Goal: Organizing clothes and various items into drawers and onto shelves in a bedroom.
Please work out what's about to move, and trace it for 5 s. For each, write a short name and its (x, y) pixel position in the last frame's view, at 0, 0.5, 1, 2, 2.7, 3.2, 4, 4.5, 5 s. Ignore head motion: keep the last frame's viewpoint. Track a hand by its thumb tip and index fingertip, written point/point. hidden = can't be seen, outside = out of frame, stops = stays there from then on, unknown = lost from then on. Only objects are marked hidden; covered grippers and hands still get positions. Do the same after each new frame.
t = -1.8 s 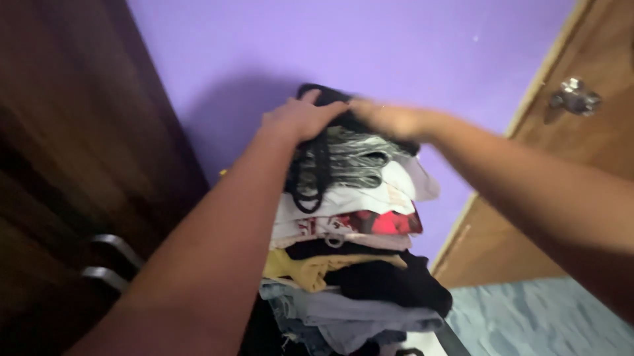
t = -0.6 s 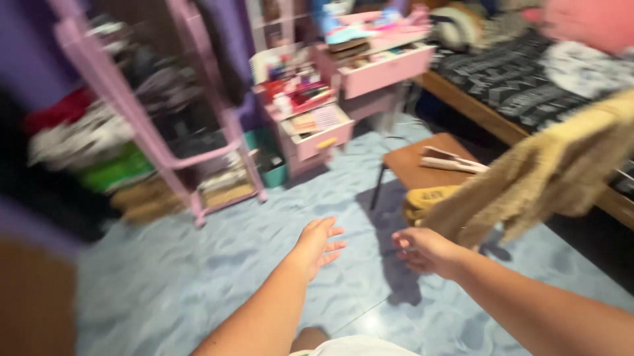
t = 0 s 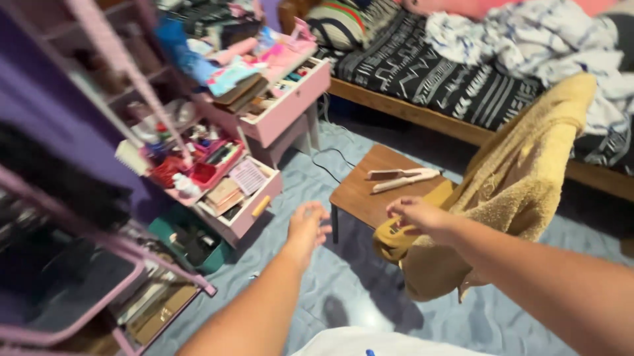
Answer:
pale pink hair straightener with black cord: (404, 177) (408, 157) (432, 153) (383, 73) (317, 27) (344, 59) (350, 102) (363, 78) (320, 97)
left hand: (321, 212)/(321, 207) (353, 132)/(351, 135) (393, 87)/(394, 90) (413, 16)/(404, 27) outside outside outside (368, 6)/(368, 23) outside
right hand: (391, 209)/(388, 215) (425, 162)/(429, 160) (454, 123)/(449, 139) (427, 42)/(426, 42) (489, 74)/(489, 90) outside/(377, 3) (422, 80)/(444, 100) (376, 8)/(376, 20) (394, 80)/(381, 82)

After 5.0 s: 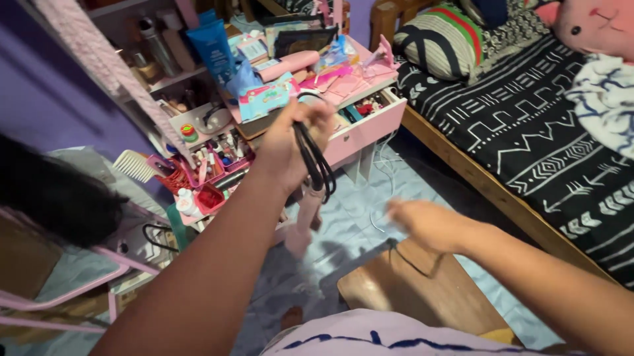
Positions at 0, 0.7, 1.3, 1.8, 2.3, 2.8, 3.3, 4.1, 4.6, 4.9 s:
pale pink hair straightener with black cord: (305, 220) (345, 230) (322, 238) (308, 253) (287, 232) (341, 263) (303, 243) (347, 275) (341, 229) (336, 266)
left hand: (299, 97)/(300, 117) (304, 89)/(304, 111) (349, 136)/(353, 178) (362, 163)/(352, 194) (295, 131)/(330, 152) (350, 163)/(375, 191) (295, 112)/(323, 116) (361, 159)/(376, 166) (315, 98)/(349, 97) (375, 154)/(396, 161)
right hand: (401, 222)/(388, 211) (426, 178)/(428, 191) (396, 129)/(421, 142) (508, 86)/(522, 112) unknown

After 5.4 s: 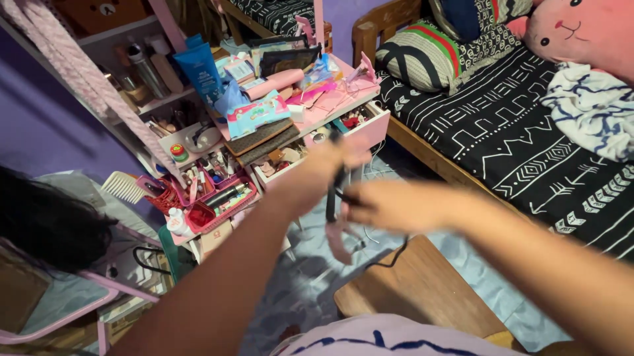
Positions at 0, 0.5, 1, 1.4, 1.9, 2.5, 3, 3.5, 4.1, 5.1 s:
pale pink hair straightener with black cord: (337, 240) (346, 258) (330, 234) (327, 244) (330, 238) (335, 251) (335, 258) (334, 230) (365, 278) (325, 272)
left hand: (345, 133)/(354, 146) (318, 120)/(326, 138) (294, 102)/(316, 146) (338, 130)/(352, 173) (364, 142)/(371, 189) (360, 159)/(378, 185) (366, 186)/(358, 181) (367, 169)/(370, 173) (379, 171)/(372, 171) (345, 169)/(331, 164)
right hand: (353, 220)/(352, 214) (352, 220)/(356, 225) (357, 195)/(356, 193) (364, 147)/(364, 153) (380, 181)/(390, 186) (378, 202)/(380, 205) (363, 184)/(343, 150) (372, 148)/(369, 142) (389, 150)/(377, 149) (370, 186)/(345, 159)

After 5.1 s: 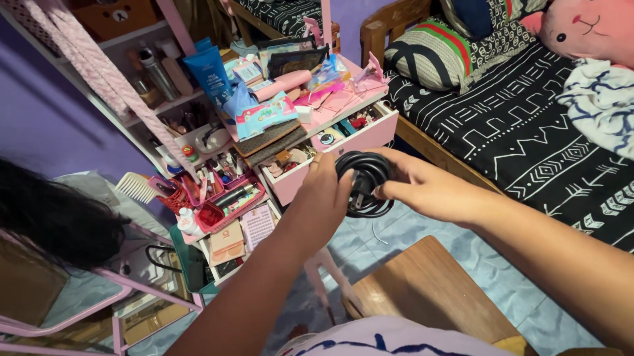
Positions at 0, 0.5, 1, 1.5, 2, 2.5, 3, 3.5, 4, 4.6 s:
pale pink hair straightener with black cord: (327, 277) (336, 225) (319, 267) (292, 267) (262, 330) (180, 344) (203, 293) (191, 230) (214, 209) (219, 229)
left hand: (350, 173)/(337, 167) (351, 178)/(349, 154) (323, 172)/(334, 176) (268, 202)/(282, 205) (192, 263)/(206, 262) (112, 314)/(132, 316) (173, 298)/(181, 303) (199, 261)/(204, 262) (223, 226)/(231, 226) (223, 257)/(231, 258)
right hand: (375, 191)/(351, 163) (370, 210)/(351, 167) (341, 192)/(336, 158) (295, 227)/(279, 203) (266, 339)/(235, 288) (211, 302)/(205, 327) (204, 278)/(207, 284) (198, 243)/(198, 237) (228, 223)/(228, 219) (233, 255)/(232, 257)

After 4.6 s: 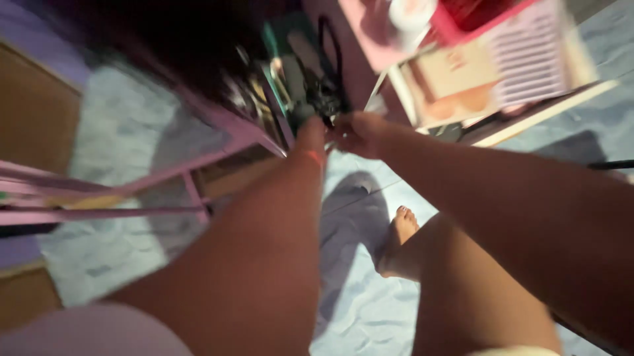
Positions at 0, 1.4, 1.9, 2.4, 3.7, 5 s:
wooden chair with metal legs: outside outside outside (615, 302) outside hidden
left hand: (317, 118)/(326, 122) outside outside outside outside unknown
right hand: (339, 119)/(335, 123) outside outside outside outside unknown

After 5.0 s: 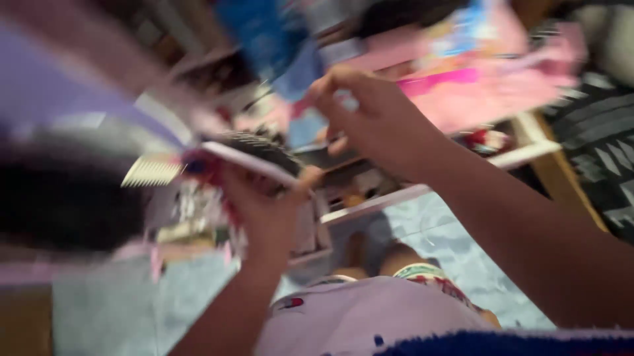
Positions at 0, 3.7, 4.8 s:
pale pink hairbrush with black bristles: (253, 160) (121, 134) hidden
bright pink plastic comb: (436, 81) (417, 81) (340, 120)
left hand: (313, 176)/(240, 146) (333, 99)/(309, 82) (277, 89)/(301, 79)
right hand: (315, 115)/(326, 118) (442, 93)/(458, 77) (365, 117)/(356, 138)

